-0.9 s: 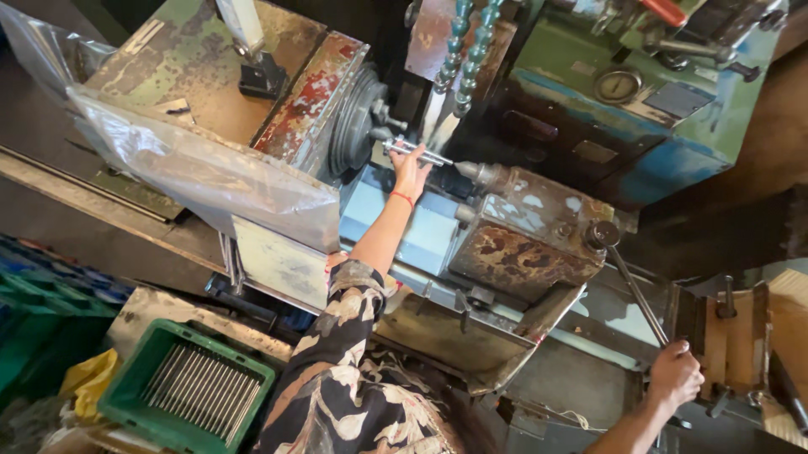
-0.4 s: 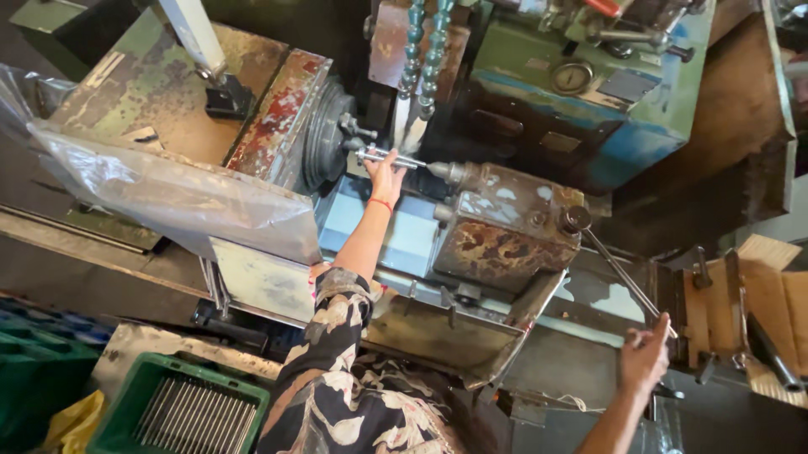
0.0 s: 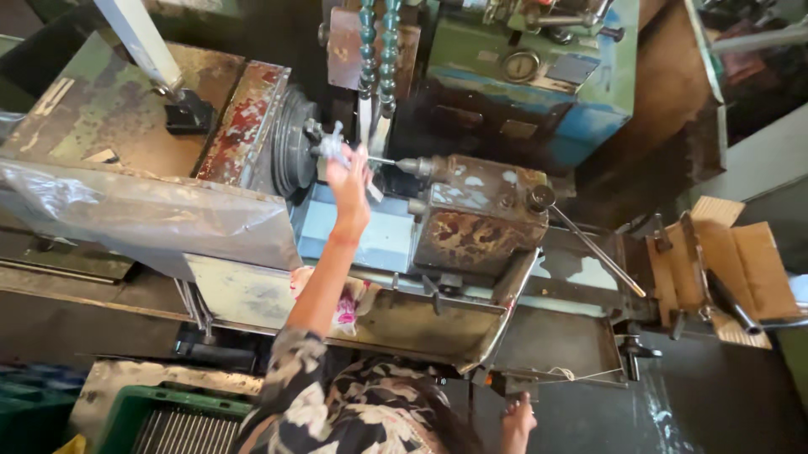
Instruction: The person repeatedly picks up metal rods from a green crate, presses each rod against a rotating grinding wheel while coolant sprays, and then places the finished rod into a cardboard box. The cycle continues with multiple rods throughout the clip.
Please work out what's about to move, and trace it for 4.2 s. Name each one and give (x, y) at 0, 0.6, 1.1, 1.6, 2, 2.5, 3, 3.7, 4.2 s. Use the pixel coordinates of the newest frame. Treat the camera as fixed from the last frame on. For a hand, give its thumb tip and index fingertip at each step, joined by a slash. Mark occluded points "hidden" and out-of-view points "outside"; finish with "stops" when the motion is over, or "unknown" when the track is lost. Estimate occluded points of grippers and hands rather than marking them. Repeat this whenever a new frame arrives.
steel rod: (359, 175) (224, 337) (303, 337) (312, 366) (204, 418) outside outside hidden hidden
ring-shaped metal drive clamp: (332, 146) (221, 336) (293, 340) (311, 365) (204, 416) (107, 442) (223, 433) outside (312, 417)
left hand: (361, 146)/(351, 160) (251, 326)/(250, 331) (313, 324)/(315, 333) (330, 344)/(311, 365) (207, 386)/(212, 414) (173, 451)/(180, 450) outside outside outside
right hand: (535, 379)/(532, 389) (468, 384)/(466, 389) (347, 330)/(340, 345) (342, 328)/(337, 340) (234, 396)/(233, 387) (145, 434)/(148, 426) (249, 435)/(253, 425) outside/(299, 450) (337, 430)/(339, 417)

